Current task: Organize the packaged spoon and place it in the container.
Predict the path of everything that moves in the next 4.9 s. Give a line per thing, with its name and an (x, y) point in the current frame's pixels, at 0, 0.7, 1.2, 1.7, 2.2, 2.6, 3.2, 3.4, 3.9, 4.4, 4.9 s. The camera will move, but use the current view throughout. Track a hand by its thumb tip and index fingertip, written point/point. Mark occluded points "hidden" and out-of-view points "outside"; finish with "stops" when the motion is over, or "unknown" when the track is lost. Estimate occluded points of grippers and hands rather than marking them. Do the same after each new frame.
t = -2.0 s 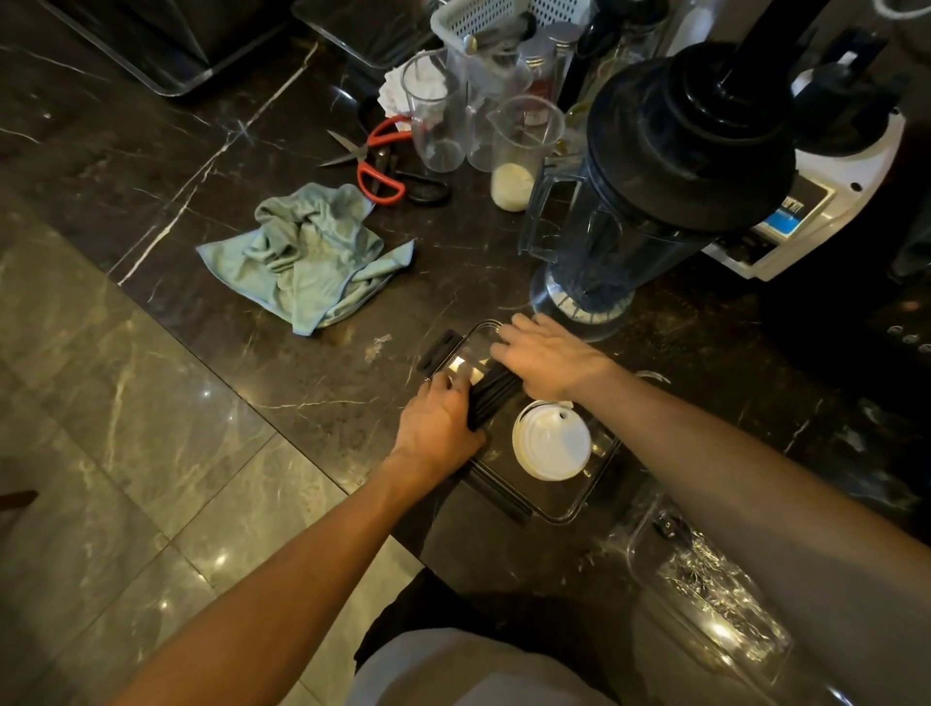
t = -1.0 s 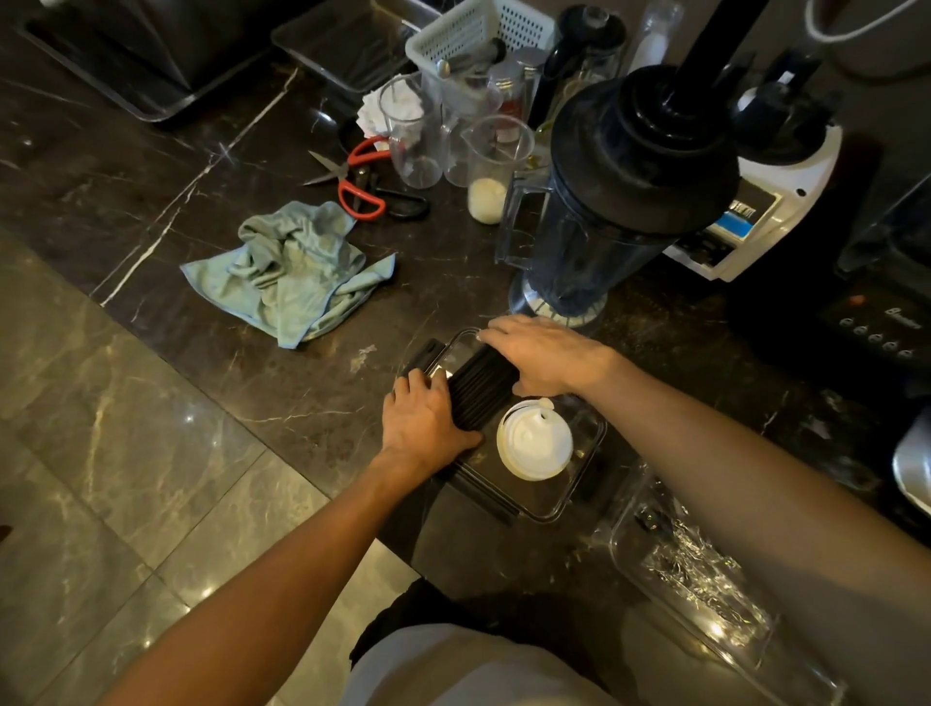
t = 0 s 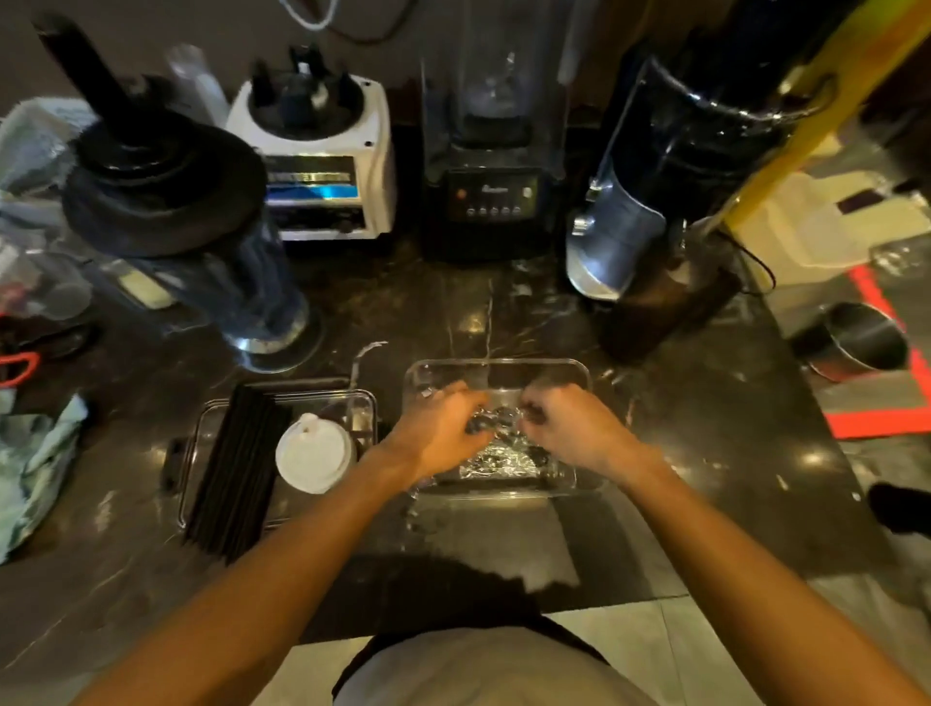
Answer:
bunch of plastic-wrapped spoons: (499, 441) (498, 424) (499, 421) (502, 394) (481, 390) (486, 378) (485, 392) (481, 380) (482, 377) (476, 379) (489, 390)
left hand: (491, 434)/(498, 402) (452, 428)/(463, 403) (475, 434)/(478, 424) (492, 429)/(497, 418) (485, 418)/(486, 413) (487, 401)/(491, 398) (492, 410)/(493, 414) (483, 385)/(497, 396) (491, 366)/(490, 379) (488, 380)/(493, 384) (488, 388)/(496, 395)
right hand: (519, 427)/(514, 417) (539, 438)/(530, 419) (535, 432)/(531, 431) (537, 399)/(530, 386) (563, 359)/(558, 355) (544, 366)/(537, 362) (534, 390)/(525, 383) (532, 409)/(537, 411) (503, 396)/(502, 392) (513, 380)/(518, 385) (519, 391)/(517, 391)

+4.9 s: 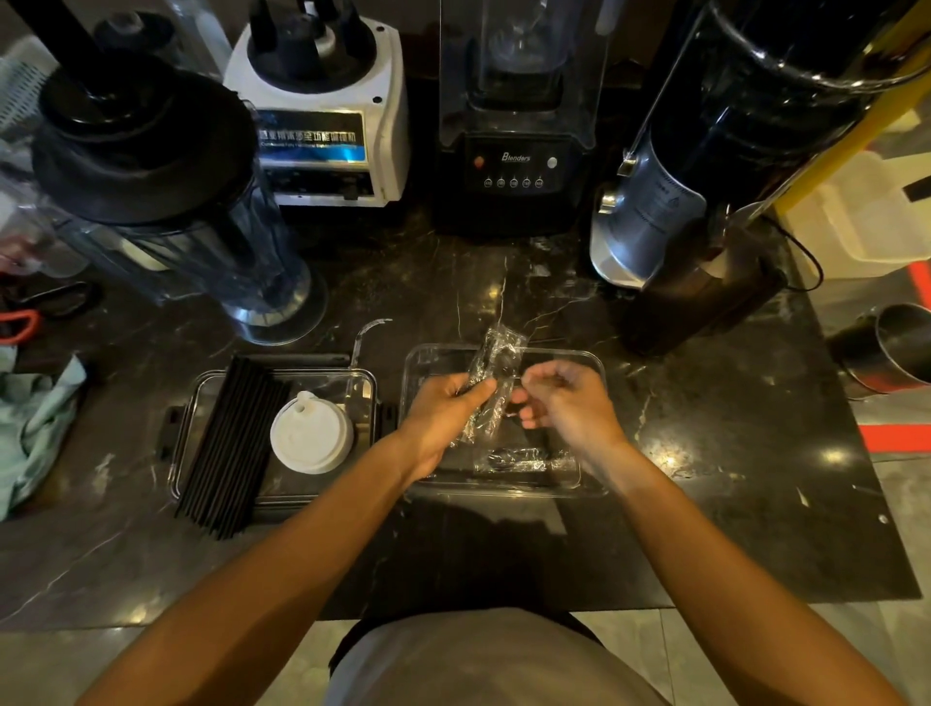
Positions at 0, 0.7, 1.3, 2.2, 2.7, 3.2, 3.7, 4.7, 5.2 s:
bunch of plastic-wrapped spoons: (492, 381) (482, 359) (514, 368) (469, 358) (450, 357) (463, 361) (412, 378) (335, 379) (417, 362)
left hand: (491, 379)/(500, 387) (483, 370)/(487, 357) (507, 372)/(515, 368) (466, 377)/(477, 370) (450, 373)/(461, 365) (462, 380)/(472, 369) (421, 383)/(429, 379) (344, 391)/(354, 377) (435, 374)/(446, 370)
right hand: (525, 384)/(522, 383) (546, 425)/(548, 428) (522, 385)/(524, 387) (519, 463)/(518, 452) (525, 395)/(521, 384) (498, 372)/(490, 377) (429, 360)/(427, 380) (467, 413)/(458, 403) (505, 389)/(500, 400)

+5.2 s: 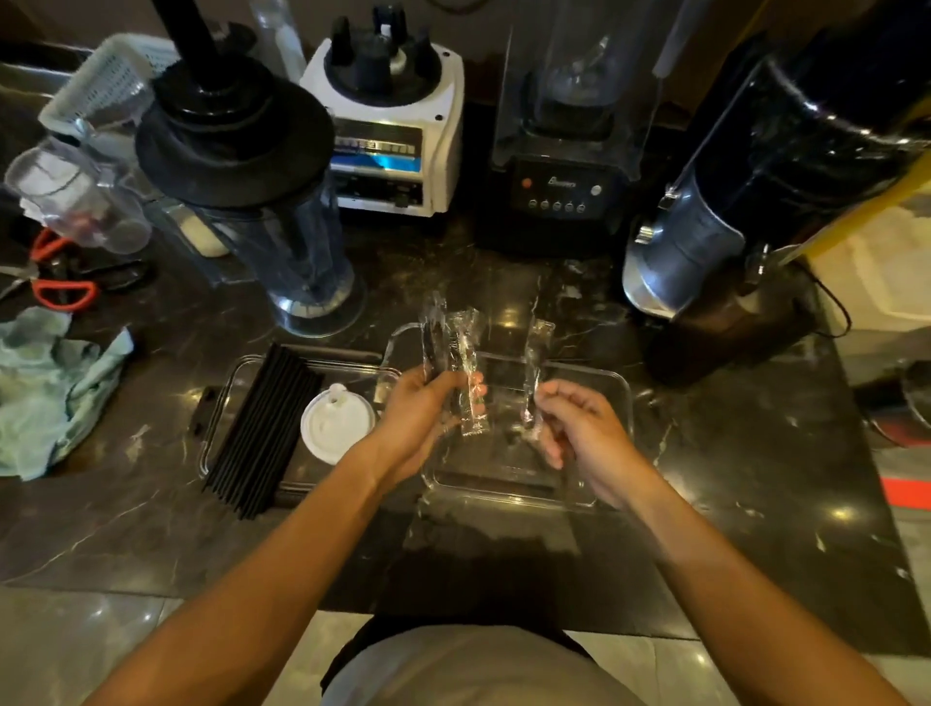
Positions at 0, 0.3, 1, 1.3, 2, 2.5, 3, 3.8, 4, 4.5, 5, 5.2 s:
bunch of plastic-wrapped spoons: (455, 364) (509, 371) (524, 360) (532, 384) (531, 420) (546, 424) (559, 413) (563, 411) (561, 409) (561, 410) (544, 410) (552, 414)
left hand: (471, 377)/(482, 374) (523, 386)/(537, 389) (555, 373)/(565, 379) (568, 382)/(582, 378) (516, 407)/(502, 401) (537, 456)/(499, 397) (512, 444)/(521, 385) (530, 427)/(525, 382) (524, 433)/(518, 381) (531, 427)/(519, 403) (518, 427)/(504, 416) (479, 394)/(462, 391)
right hand: (537, 399)/(532, 409) (538, 408)/(535, 409) (528, 421)/(539, 408) (528, 429)/(525, 421) (563, 440)/(564, 403) (539, 483)/(539, 491) (548, 459)/(548, 457) (548, 457)/(554, 445) (548, 455)/(554, 447) (549, 452)/(557, 462) (549, 422)/(564, 450) (506, 362)/(516, 389)

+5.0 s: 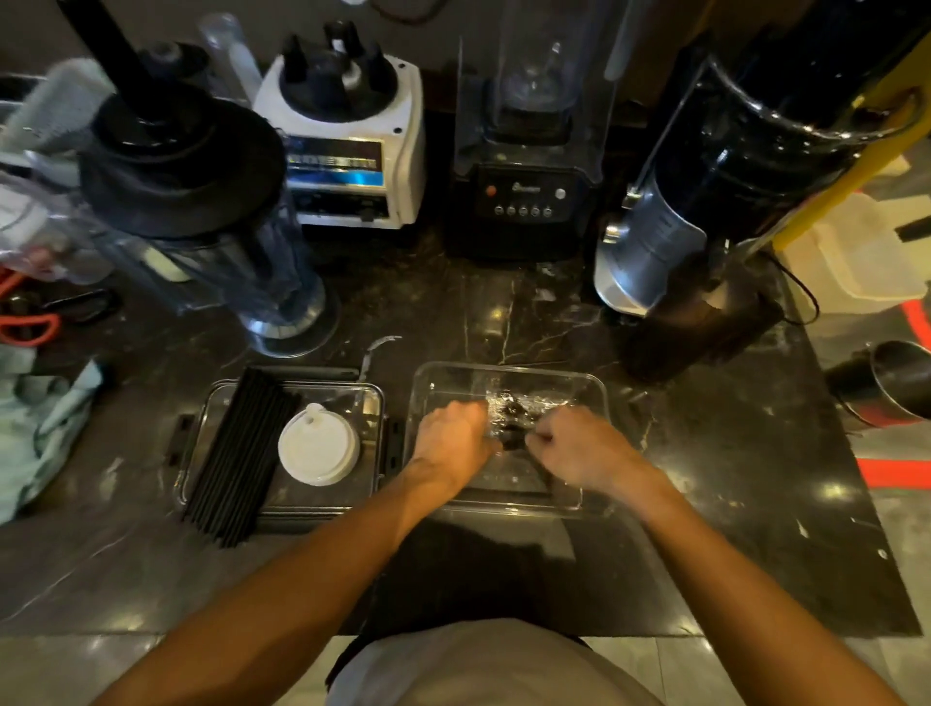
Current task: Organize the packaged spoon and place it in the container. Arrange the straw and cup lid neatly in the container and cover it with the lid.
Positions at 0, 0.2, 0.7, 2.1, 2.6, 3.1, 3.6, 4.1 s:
bundle of black straws: (242, 456) (242, 456) (242, 429) (209, 430) (444, 379) (506, 455) (508, 476) (506, 475)
left hand: (496, 435)/(482, 425) (452, 407)/(435, 405) (257, 450)/(205, 420) (187, 451)/(167, 444) (424, 396)/(422, 377) (489, 476)/(493, 461) (490, 490)/(499, 462) (474, 487)/(479, 447)
right hand: (525, 429)/(542, 456) (477, 373)/(488, 399) (262, 394)/(265, 407) (218, 419)/(189, 404) (458, 401)/(457, 390) (521, 473)/(515, 462) (531, 490)/(525, 470) (549, 471)/(538, 450)

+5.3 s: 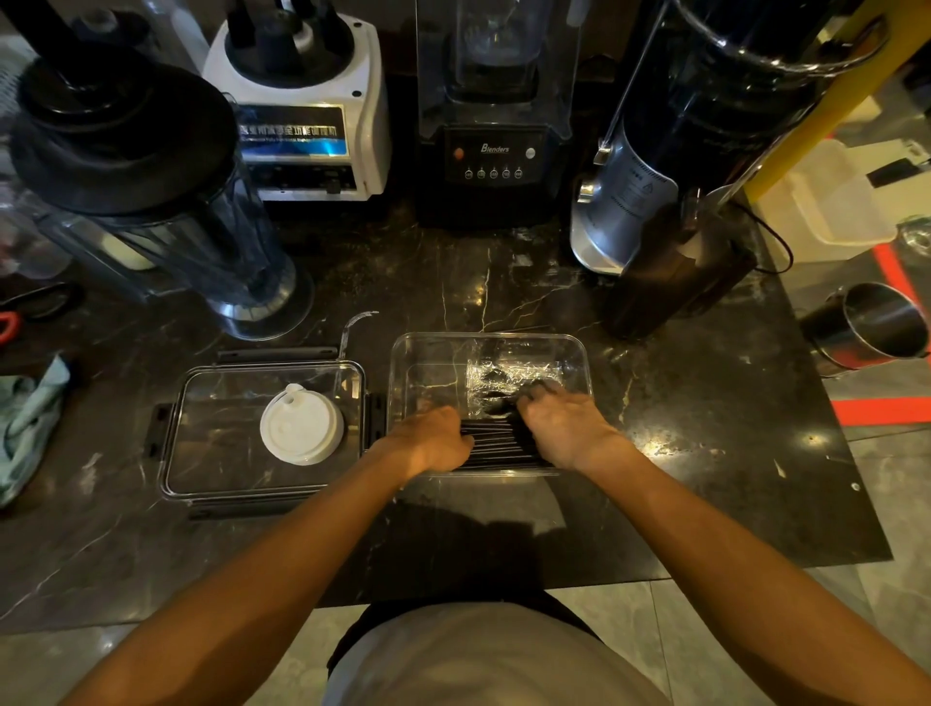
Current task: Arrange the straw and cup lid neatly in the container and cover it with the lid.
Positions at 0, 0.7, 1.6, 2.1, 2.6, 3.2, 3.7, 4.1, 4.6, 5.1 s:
white cup lids: (301, 425) (301, 425) (301, 425) (301, 427) (289, 429) (446, 345) (456, 387) (439, 375) (435, 384) (434, 388)
left hand: (473, 435)/(459, 435) (467, 431)/(456, 421) (294, 346)/(303, 343) (272, 435)/(274, 439) (262, 428)/(262, 429) (423, 341)/(423, 345) (459, 390)/(445, 377) (471, 385)/(418, 376) (467, 384)/(434, 372) (457, 412)/(439, 373)
right hand: (539, 428)/(523, 404) (556, 367)/(553, 374) (366, 322)/(362, 331) (310, 403)/(323, 408) (293, 409)/(314, 409) (470, 333)/(474, 342) (477, 377)/(482, 377) (461, 377)/(460, 389) (455, 379)/(459, 386) (477, 376)/(471, 374)

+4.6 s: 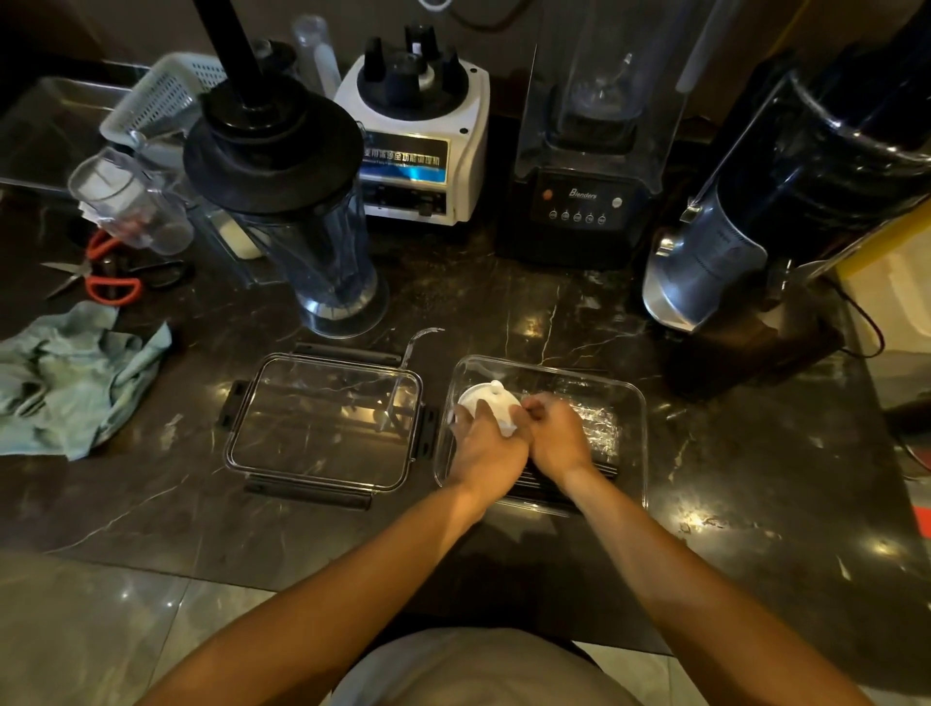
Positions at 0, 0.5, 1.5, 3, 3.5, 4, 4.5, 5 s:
bunch of plastic-wrapped spoons: (592, 429) (592, 429) (555, 418) (570, 420) stops
clear container lid with black clips: (326, 422) (326, 422) (326, 422) (323, 426) (296, 397) (309, 365) (510, 351) (654, 349)
left hand: (522, 413)/(490, 396) (509, 438)/(496, 398) (511, 456)/(513, 423) (228, 411)/(236, 425) (170, 361)/(197, 377) (154, 337)/(183, 341) (385, 304)/(405, 306) (500, 307)/(511, 329)
right hand: (509, 406)/(512, 413) (531, 407)/(526, 404) (597, 439)/(585, 405) (372, 404)/(405, 381) (373, 423)/(370, 381) (482, 390)/(417, 334) (627, 395)/(620, 348) (759, 396)/(744, 375)

